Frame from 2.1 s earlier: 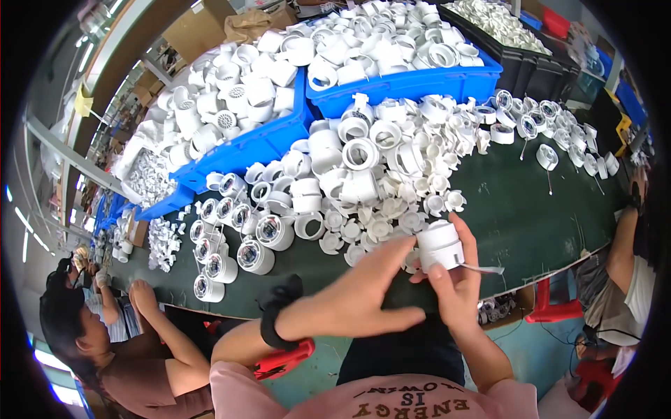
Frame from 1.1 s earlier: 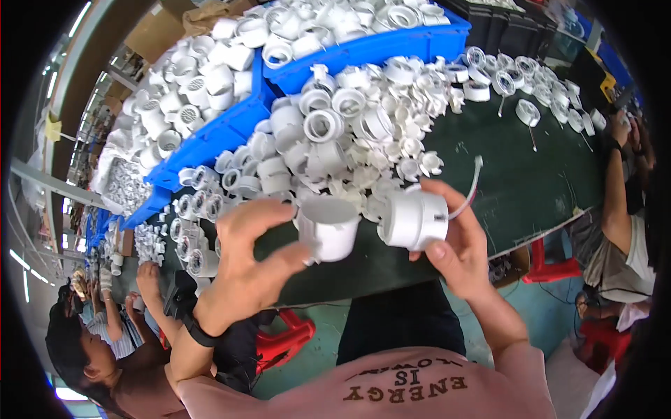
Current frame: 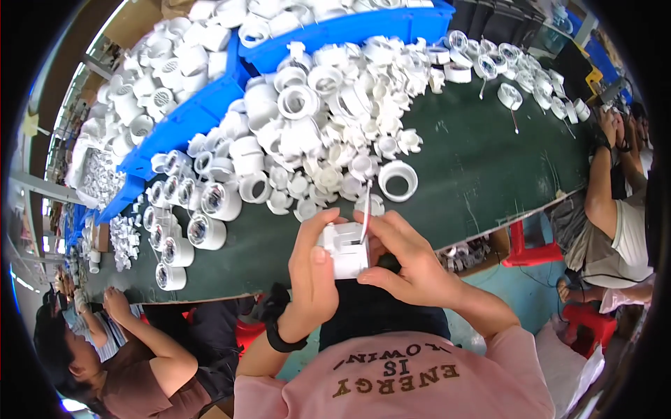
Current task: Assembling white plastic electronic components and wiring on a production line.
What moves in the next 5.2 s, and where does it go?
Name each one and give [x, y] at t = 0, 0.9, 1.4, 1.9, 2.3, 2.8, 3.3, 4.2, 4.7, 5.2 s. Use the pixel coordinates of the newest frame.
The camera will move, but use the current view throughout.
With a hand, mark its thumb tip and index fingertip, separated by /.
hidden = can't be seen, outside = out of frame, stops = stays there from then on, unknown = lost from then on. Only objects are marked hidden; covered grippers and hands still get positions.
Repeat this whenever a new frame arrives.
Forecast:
white wired motor assembly: [362, 249] [209, 260] stops
white outer housing: [342, 250] [220, 260] stops
white wired motor module: [508, 95] [507, 97] [422, 119] [442, 134] [440, 139] [437, 141] [305, 259] [314, 260] [345, 272] [356, 276]
white fan impeller: hidden hidden hidden [440, 152] [440, 153] hidden hidden [345, 260] hidden hidden
white plastic ring sleeve: hidden hidden hidden hidden hidden hidden hidden [364, 259] [369, 267] [375, 272]
left hand: [320, 248]/[333, 215] [205, 255]/[203, 253] [310, 255]/[300, 238] [315, 242]/[312, 233] [316, 246]/[315, 236] [311, 247]/[312, 237] [356, 270]/[317, 218] [330, 249]/[337, 232] [335, 263]/[350, 240] [346, 273]/[355, 242]
right hand: [359, 286]/[356, 219] [501, 99]/[500, 78] [412, 123]/[434, 122] [454, 131]/[442, 117] [450, 137]/[441, 123] [442, 148]/[437, 128] [330, 265]/[316, 243] [355, 280]/[367, 231] [365, 281]/[367, 238] [373, 287]/[356, 225]

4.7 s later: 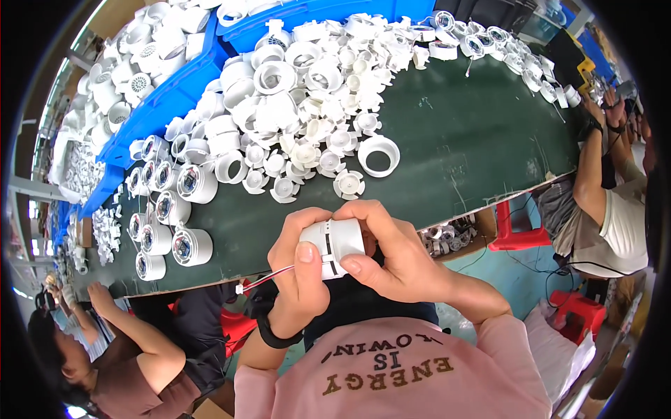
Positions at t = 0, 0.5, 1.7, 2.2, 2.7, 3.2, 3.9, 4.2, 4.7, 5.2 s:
white wired motor module: [317, 249] [324, 256] [392, 190] [404, 185] [360, 246] [342, 256] [220, 246] [188, 228] [182, 216] [182, 216]
white plastic ring sleeve: [347, 245] [354, 250] [401, 172] [399, 161] hidden hidden hidden hidden hidden hidden
white outer housing: hidden hidden hidden [220, 115] [332, 247] [322, 259] [225, 246] [199, 228] [193, 216] [193, 216]
white wired motor module: [472, 46] [472, 46] [472, 46] [472, 46] [472, 46] [472, 46] [475, 51] [470, 66] [372, 108] [455, 98]
left hand: [309, 241]/[325, 216] [322, 251]/[331, 219] [186, 41]/[154, 51] [208, 117]/[222, 85] [315, 243]/[325, 207] [317, 273]/[310, 225] [213, 240]/[217, 230] [181, 222]/[185, 221] [268, 234]/[257, 219] [276, 236]/[272, 225]
right hand: [342, 261]/[343, 214] [351, 266]/[330, 199] [380, 201]/[397, 158] [396, 205]/[409, 138] [360, 280]/[352, 218] [343, 290]/[343, 223] [476, 63]/[470, 36] [465, 68]/[474, 54] [380, 118]/[365, 91] [464, 103]/[456, 84]

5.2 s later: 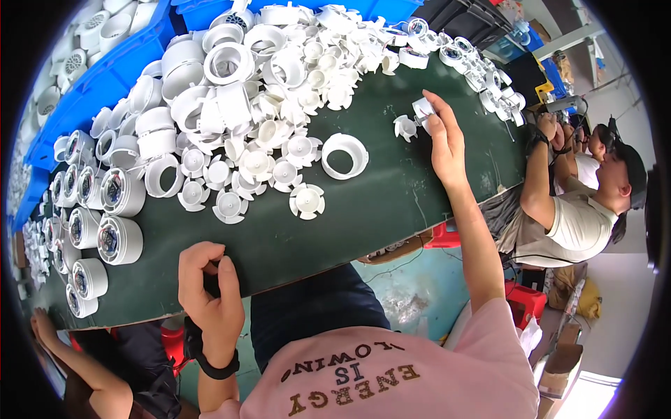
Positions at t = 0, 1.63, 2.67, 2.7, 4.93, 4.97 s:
white wired motor module: [424, 110] [252, 281] [284, 291] [285, 293] [389, 225] [374, 224]
white fan impeller: [405, 128] [284, 273] hidden hidden hidden hidden
white plastic ring sleeve: hidden [291, 133] [314, 280] [315, 282] [336, 224] [323, 225]
white outer housing: hidden hidden hidden hidden [276, 199] [293, 229]
left hand: [224, 262]/[219, 250] [224, 277]/[235, 231] [274, 280]/[279, 240] [275, 285]/[279, 241] [246, 198]/[217, 116] [264, 223]/[254, 153]
right hand: [433, 116]/[425, 95] [319, 115]/[316, 138] [306, 311]/[311, 248] [306, 314]/[311, 251] [389, 256]/[359, 178] [371, 256]/[349, 180]

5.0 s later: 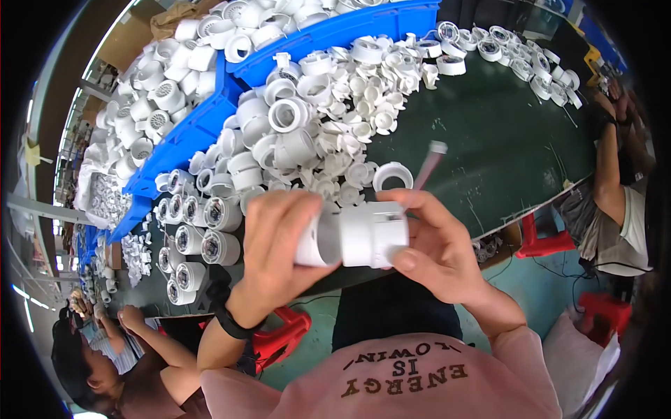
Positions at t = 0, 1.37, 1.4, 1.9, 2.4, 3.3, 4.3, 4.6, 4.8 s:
white wired motor module: [390, 234] [339, 276] [339, 274] [231, 269] [214, 258] stops
white outer housing: [318, 238] [316, 270] [316, 267] [235, 267] [225, 258] stops
white wired motor module: [451, 65] [451, 65] [451, 65] [445, 73] [433, 71] [451, 97] [293, 299] [294, 264] [313, 267]
white fan impeller: hidden hidden hidden hidden hidden hidden [316, 310] [316, 268] [338, 271]
white plastic ring sleeve: hidden hidden hidden hidden hidden hidden [329, 62] [360, 254] [355, 269]
left hand: [322, 237]/[299, 189] [348, 279]/[307, 227] [336, 276]/[297, 228] [225, 264]/[223, 254] [211, 268]/[203, 266] [289, 273]/[286, 266] [304, 305]/[299, 268] [279, 255]/[307, 235] [316, 255]/[324, 245]
right hand: [392, 260]/[381, 199] [360, 293]/[352, 238] [362, 293]/[349, 239] [443, 77]/[454, 64] [439, 79]/[431, 59] [454, 101]/[445, 77] [331, 69]/[334, 68] [361, 253]/[357, 227] [353, 292]/[345, 242]

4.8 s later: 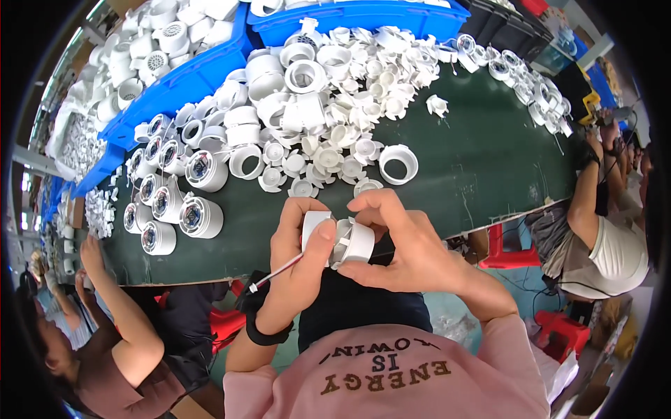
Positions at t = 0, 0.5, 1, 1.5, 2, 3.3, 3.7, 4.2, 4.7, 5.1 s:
white wired motor module: [317, 235] [358, 243] [395, 240] [331, 220] [404, 218] [390, 242] [367, 252] [325, 243] [216, 241] [200, 214]
white plastic ring sleeve: [358, 243] [368, 250] [389, 249] [341, 219] [389, 201] hidden hidden hidden hidden hidden
white outer housing: hidden hidden hidden hidden hidden [350, 242] [336, 251] [309, 232] [221, 239] [212, 217]
left hand: [323, 221]/[326, 214] [330, 220]/[349, 217] [355, 233]/[364, 220] [315, 202]/[322, 191] [241, 51]/[222, 39] [346, 258]/[325, 181] [329, 249]/[329, 214] [311, 239]/[296, 204] [207, 235]/[207, 222] [263, 252]/[253, 233]
right hand: [350, 268]/[352, 213] [359, 275]/[360, 223] [380, 281]/[387, 205] [352, 261]/[368, 191] [381, 240]/[404, 165] [368, 278]/[374, 209] [356, 286]/[362, 223] [381, 236]/[383, 189] [441, 74]/[446, 58] [445, 76]/[456, 56]

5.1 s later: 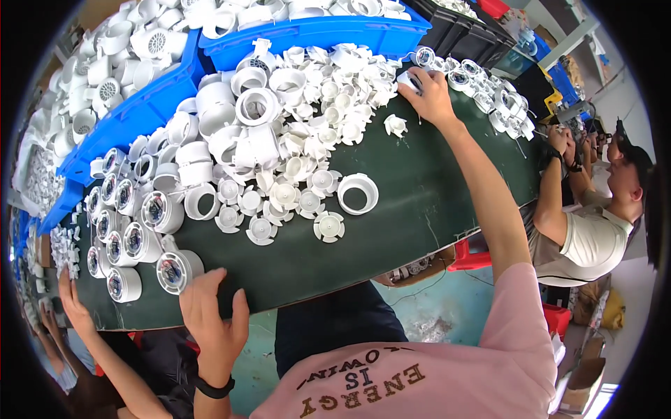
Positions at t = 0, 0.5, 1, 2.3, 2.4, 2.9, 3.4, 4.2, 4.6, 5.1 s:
white wired motor module: [410, 83] [402, 115] [394, 114] [251, 288] [241, 294] [257, 303] [253, 292] [267, 311] [287, 321] [359, 271]
white fan impeller: [395, 126] [392, 125] [389, 125] [275, 283] [266, 296] [283, 294] [286, 275] hidden hidden hidden
white plastic ring sleeve: hidden hidden hidden [355, 57] [355, 57] [374, 69] [310, 258] [299, 292] [311, 307] [348, 242]
white plastic ring sleeve: [286, 84] [286, 84] [286, 84] [302, 84] [315, 102] [362, 118] stops
left hand: [229, 293]/[217, 276] [235, 281]/[220, 259] [233, 285]/[219, 264] [286, 289]/[243, 242] [263, 289]/[242, 248] [254, 284]/[264, 266] [244, 264]/[267, 247] [261, 292]/[270, 262] [282, 310]/[288, 271] [357, 328]/[332, 233]
right hand: [402, 90]/[414, 68] [416, 119]/[408, 97] [408, 121]/[403, 97] [320, 117]/[310, 94] [333, 125]/[323, 103] [380, 75]/[376, 51] [318, 277]/[301, 218] [302, 319]/[288, 261] [308, 338]/[289, 259] [324, 289]/[340, 216]

